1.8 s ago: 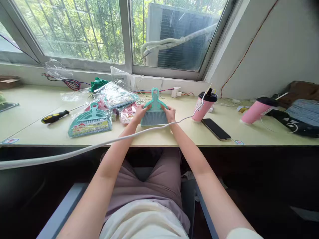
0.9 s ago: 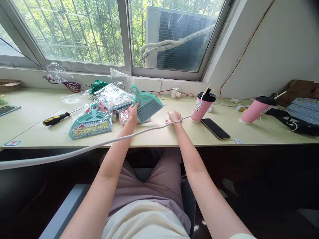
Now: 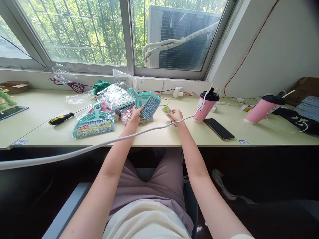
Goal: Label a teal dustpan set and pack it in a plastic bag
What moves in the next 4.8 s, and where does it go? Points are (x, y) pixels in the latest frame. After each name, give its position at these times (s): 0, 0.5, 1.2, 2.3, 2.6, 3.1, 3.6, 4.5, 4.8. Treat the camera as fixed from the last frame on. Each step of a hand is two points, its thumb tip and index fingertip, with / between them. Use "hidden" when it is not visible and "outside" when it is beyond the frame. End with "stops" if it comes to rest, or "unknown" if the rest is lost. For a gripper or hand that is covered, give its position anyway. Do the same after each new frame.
teal dustpan and brush set: (147, 104) (149, 103) (154, 104) (154, 105) (153, 105) (153, 104) (154, 103) (159, 102) (161, 101)
colorful paper label card: (168, 112) (168, 103) (159, 110) (159, 110) (158, 111) (158, 110) (159, 110) (163, 106) (166, 106)
clear plastic bag: (116, 95) (116, 95) (116, 95) (116, 95) (116, 95) (116, 95) (116, 95) (116, 95) (124, 97)
left hand: (145, 105)/(140, 101) (148, 106)/(143, 99) (154, 108)/(149, 99) (154, 106)/(150, 98) (155, 108)/(151, 100) (154, 112)/(150, 100) (154, 113)/(151, 102) (120, 96)/(127, 100) (121, 99)/(122, 101)
right hand: (167, 115)/(169, 113) (165, 102)/(165, 106) (158, 108)/(161, 112) (158, 106)/(163, 113) (159, 109)/(161, 115) (163, 107)/(164, 115) (156, 110)/(158, 110) (161, 109)/(163, 108) (163, 108)/(165, 108)

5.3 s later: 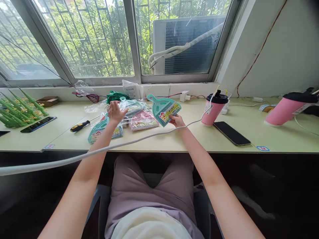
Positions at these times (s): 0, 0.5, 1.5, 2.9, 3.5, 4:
teal dustpan and brush set: (164, 110) (161, 111) (156, 114) (176, 101) stops
colorful paper label card: (170, 113) (167, 114) (162, 116) (178, 108) (176, 106) (175, 108)
clear plastic bag: (131, 107) (131, 107) (145, 103) (174, 99) stops
left hand: (130, 108)/(123, 104) (132, 122)/(137, 113) (140, 100)/(141, 103) (165, 108)/(162, 114) (169, 108)/(160, 99) (165, 109)/(163, 102)
right hand: (167, 115)/(169, 114) (164, 117)/(166, 116) (161, 117)/(161, 116) (175, 107)/(177, 106) (174, 109)/(176, 105) (182, 106)/(177, 105)

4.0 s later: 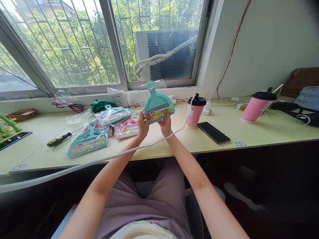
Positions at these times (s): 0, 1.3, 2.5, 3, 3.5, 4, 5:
clear plastic bag: (158, 102) (162, 105) (159, 105) (159, 105) (156, 107) (159, 108) (154, 108)
left hand: (150, 115)/(147, 108) (152, 122)/(154, 120) (156, 120)/(147, 115) (156, 120)/(146, 114) (149, 116)/(145, 114) (157, 119)/(148, 115) (155, 130)/(156, 129)
right hand: (166, 111)/(162, 110) (169, 112)/(170, 111) (168, 112)/(168, 110) (169, 111)/(167, 110) (163, 111)/(164, 111) (165, 112)/(166, 111) (158, 111)/(161, 111)

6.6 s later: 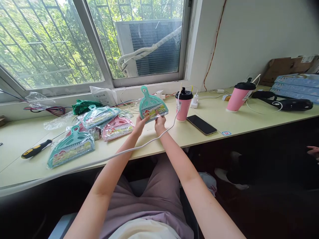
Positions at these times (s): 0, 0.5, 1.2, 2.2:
left hand: (151, 116)/(148, 113) (147, 116)/(145, 113) (145, 115)/(143, 113) (145, 114)/(142, 114)
right hand: (156, 110)/(158, 108) (154, 111)/(156, 109) (154, 112)/(154, 109) (145, 114)/(151, 108)

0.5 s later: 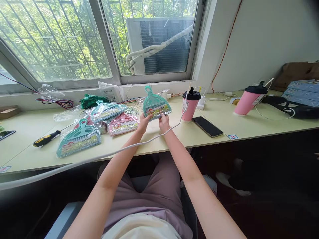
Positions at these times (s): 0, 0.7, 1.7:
right hand: (159, 109)/(161, 108) (160, 111)/(159, 107) (151, 112)/(157, 106)

